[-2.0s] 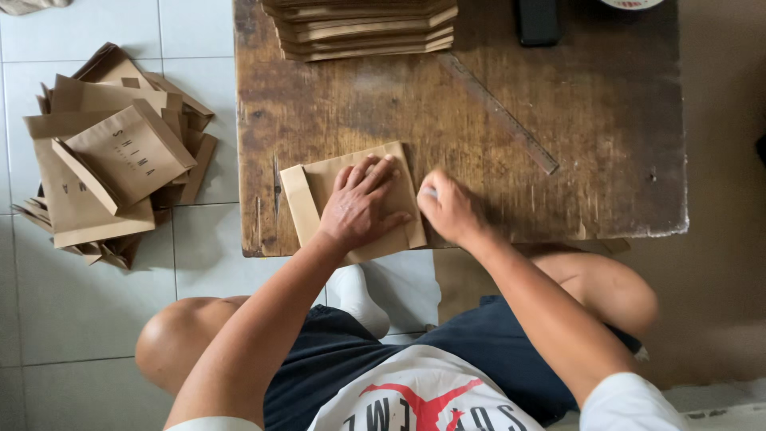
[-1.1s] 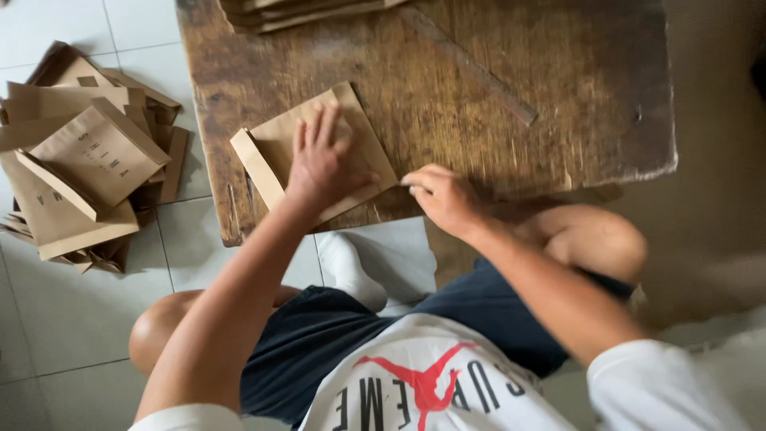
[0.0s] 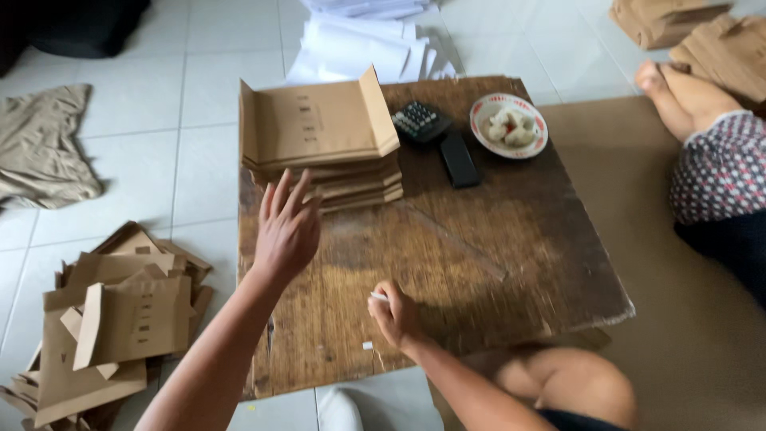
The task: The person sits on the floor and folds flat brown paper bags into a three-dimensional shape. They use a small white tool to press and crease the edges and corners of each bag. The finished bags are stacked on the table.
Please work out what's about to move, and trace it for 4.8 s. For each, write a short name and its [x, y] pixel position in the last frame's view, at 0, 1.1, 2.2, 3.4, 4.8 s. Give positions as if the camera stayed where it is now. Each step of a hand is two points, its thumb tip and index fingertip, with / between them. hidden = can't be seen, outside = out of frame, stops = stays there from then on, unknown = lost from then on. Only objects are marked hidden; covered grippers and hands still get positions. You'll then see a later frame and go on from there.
brown paper bag: [318, 122] [355, 267] [343, 317] [327, 323] [342, 311]
small white creasing tool: [379, 297] [416, 303] [425, 310] [398, 335] [402, 337]
left hand: [314, 217]/[317, 203] [342, 319]/[348, 307] [377, 288]/[380, 271] [384, 336]/[374, 291] [387, 372]/[389, 339]
right hand: [367, 301]/[373, 301] [405, 300]/[405, 296] [414, 308]/[416, 304] [386, 348]/[392, 313] [400, 340]/[401, 338]

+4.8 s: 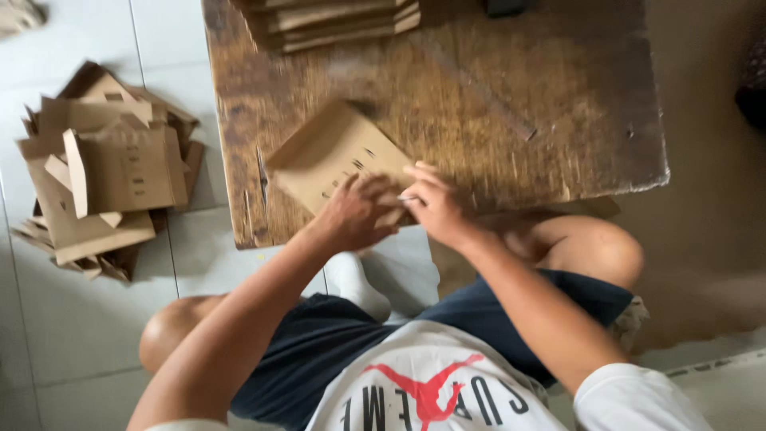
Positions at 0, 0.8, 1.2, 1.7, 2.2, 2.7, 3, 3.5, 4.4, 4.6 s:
brown paper bag: [341, 165] [341, 168] [341, 191] [337, 192] [339, 193] [337, 193] [334, 179] [335, 179] [110, 203] [110, 203]
small white creasing tool: [408, 198] [390, 212] [416, 177] [404, 201] [407, 192] [386, 124] [380, 142] [417, 204] [357, 174] [366, 166]
left hand: [390, 231]/[393, 199] [367, 201]/[356, 169] [372, 192]/[375, 167] [386, 198]/[379, 166] [387, 198]/[381, 161] [386, 206]/[375, 151] [383, 196]/[367, 136] [386, 219]/[392, 188] outside outside
right hand: [405, 200]/[407, 198] [394, 205]/[396, 209] [412, 180]/[408, 168] [396, 202]/[397, 175] [396, 195]/[397, 172] [378, 120]/[382, 119] [382, 141]/[380, 140] [415, 210]/[412, 208] [346, 174]/[355, 178] [357, 168]/[367, 171]

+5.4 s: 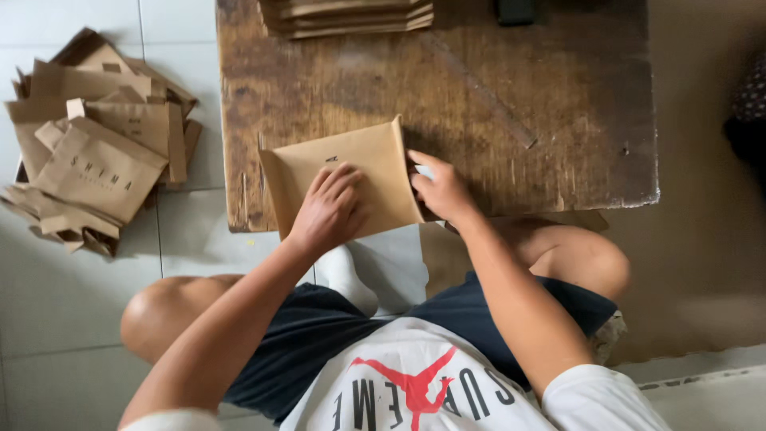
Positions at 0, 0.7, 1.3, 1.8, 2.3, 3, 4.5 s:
brown paper bag: [343, 186] [337, 181] [339, 184] [342, 184] [333, 168] [341, 176] [324, 181]
small white creasing tool: [424, 171] [419, 208] [421, 206] [402, 124] [412, 217] [389, 169] [388, 208]
left hand: [372, 212]/[357, 194] [397, 199]/[389, 156] [395, 203]/[388, 157] [396, 201]/[388, 155] [388, 184]/[377, 140] [367, 211]/[370, 185] [371, 200]/[365, 165]
right hand: [416, 177]/[410, 153] [404, 216]/[411, 184] [406, 212]/[410, 181] [392, 125]/[398, 120] [417, 214]/[411, 216] [387, 168]/[394, 171] [376, 211]/[383, 181]

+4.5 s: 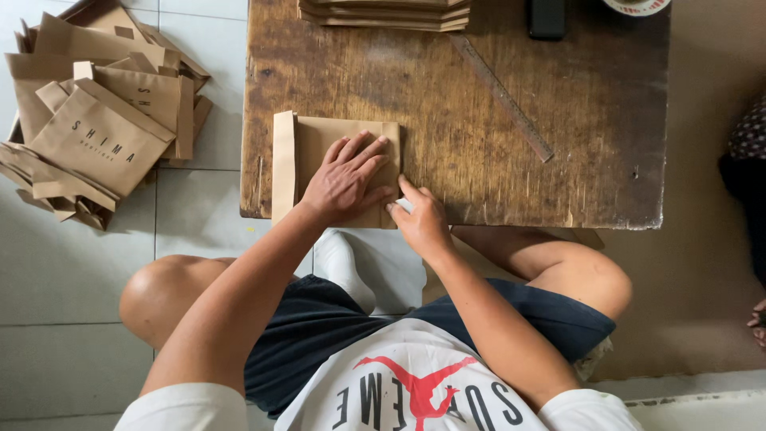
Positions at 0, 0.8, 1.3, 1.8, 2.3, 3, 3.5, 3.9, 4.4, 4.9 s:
brown paper bag: [337, 171] [334, 174] [330, 162] [241, 154] [46, 156] stops
brown paper bag: hidden hidden hidden hidden outside [399, 81] [385, 145] [383, 146] [390, 139] [399, 130]
small white creasing tool: [403, 205] [406, 129] [400, 195] [357, 191] [381, 160] [430, 186] [451, 181] [435, 184] [420, 212] [404, 199]
left hand: [390, 195]/[386, 159] [388, 195]/[388, 154] [385, 196]/[385, 136] [327, 183]/[331, 153] outside [376, 136]/[386, 122] [379, 180]/[385, 145] [393, 207]/[399, 178] [355, 149]/[346, 102] [378, 183]/[364, 174]
right hand: [391, 207]/[400, 177] [396, 131]/[400, 123] [408, 192]/[399, 193] [360, 199]/[353, 191] [373, 160]/[374, 156] [424, 185]/[429, 185] [447, 183]/[450, 184] [432, 183]/[431, 165] [412, 224]/[410, 188] [387, 201]/[383, 196]

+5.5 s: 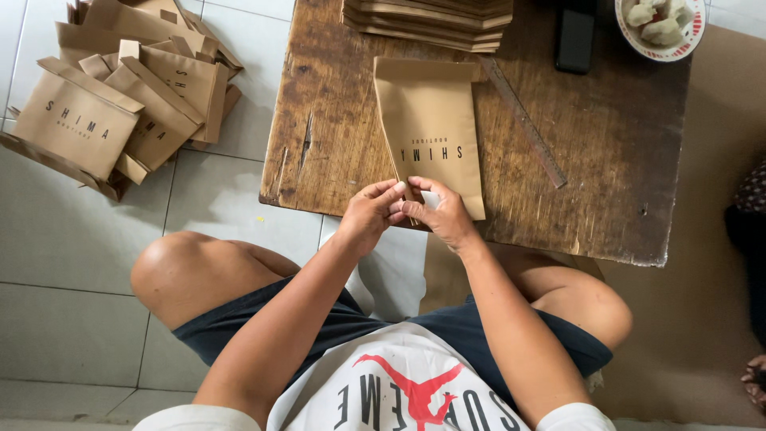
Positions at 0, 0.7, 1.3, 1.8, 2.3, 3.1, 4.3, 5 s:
brown paper bag: [430, 139] [430, 150] [429, 145] [428, 146] [429, 152] [421, 145] [441, 156] [409, 161]
small white creasing tool: [411, 213] [397, 221] [397, 227] [394, 225] [418, 189] [391, 89] [421, 208] [412, 84]
left hand: [403, 186]/[401, 184] [378, 129]/[378, 99] [382, 130]/[376, 99] [375, 131]/[373, 99] [382, 133]/[380, 110] [377, 132]/[378, 113] [411, 180]/[396, 121] [390, 200]/[402, 162]
right hand: [397, 207]/[408, 181] [401, 221]/[392, 208] [397, 226]/[391, 218] [396, 229]/[392, 220] [408, 196]/[410, 192] [395, 95]/[390, 92] [423, 215]/[417, 210] [411, 91]/[407, 80]

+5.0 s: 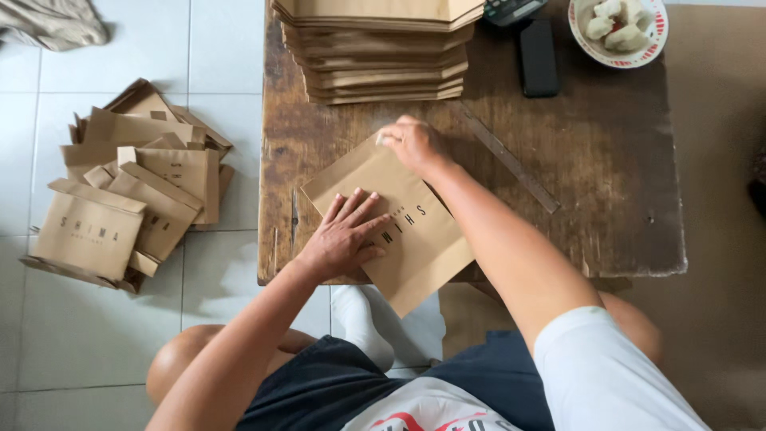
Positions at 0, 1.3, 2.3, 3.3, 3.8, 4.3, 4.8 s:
brown paper bag: [393, 219] [362, 224] [349, 224] [347, 222] [349, 224] [355, 218] [369, 203]
small white creasing tool: [384, 139] [455, 224] [428, 258] [425, 262] [412, 270] [418, 278] [488, 225]
left hand: [383, 256]/[388, 216] [403, 258]/[396, 224] [386, 215]/[401, 199] [431, 200]/[411, 200] [403, 197]/[404, 180] [416, 193]/[412, 172] [365, 252]/[354, 215]
right hand: [384, 146]/[379, 136] [449, 228]/[441, 214] [412, 263]/[422, 229] [422, 260]/[427, 253] [407, 272]/[408, 266] [407, 277]/[410, 272] [466, 219]/[472, 211]

